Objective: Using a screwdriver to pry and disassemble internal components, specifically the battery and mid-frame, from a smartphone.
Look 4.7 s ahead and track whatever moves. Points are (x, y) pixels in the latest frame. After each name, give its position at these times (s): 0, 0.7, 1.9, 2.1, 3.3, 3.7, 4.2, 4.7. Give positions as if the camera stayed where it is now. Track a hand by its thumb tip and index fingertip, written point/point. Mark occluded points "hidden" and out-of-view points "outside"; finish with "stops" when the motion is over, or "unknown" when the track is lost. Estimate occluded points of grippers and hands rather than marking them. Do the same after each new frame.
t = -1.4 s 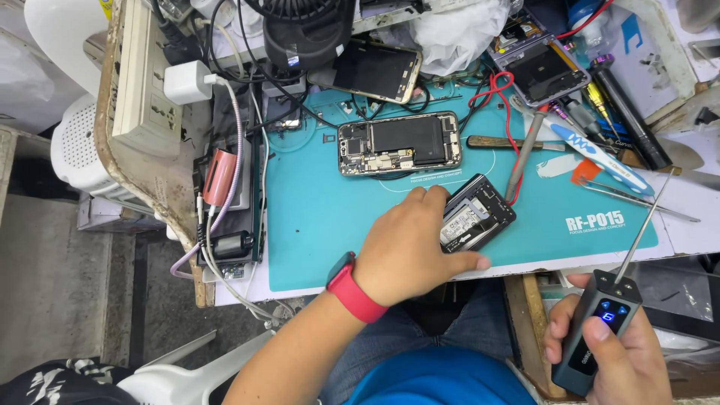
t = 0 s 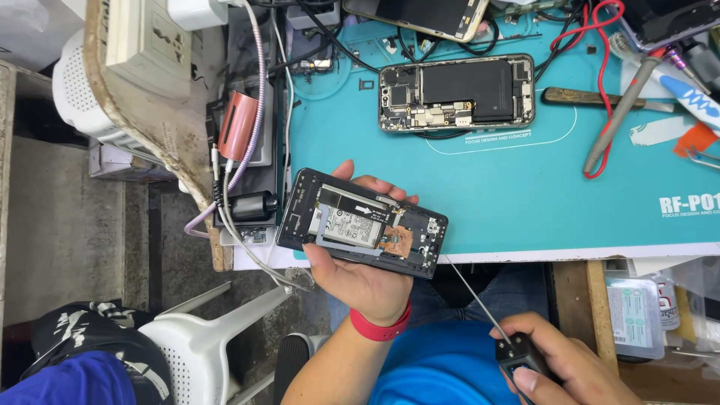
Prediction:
black opened smartphone with white battery label: (362, 224) (361, 222) (362, 252) (361, 242) (362, 226) stops
left hand: (310, 244)/(350, 169) (310, 240)/(347, 169) (327, 295)/(336, 204) (317, 278)/(339, 192) (309, 250)/(348, 174) (307, 244)/(351, 173) (311, 245)/(356, 173) (309, 236)/(361, 168)
right hand: (518, 370)/(495, 334) (511, 382)/(487, 353) (506, 371)/(483, 346) (507, 373)/(485, 346) (507, 373)/(484, 345) (510, 370)/(488, 342) stops

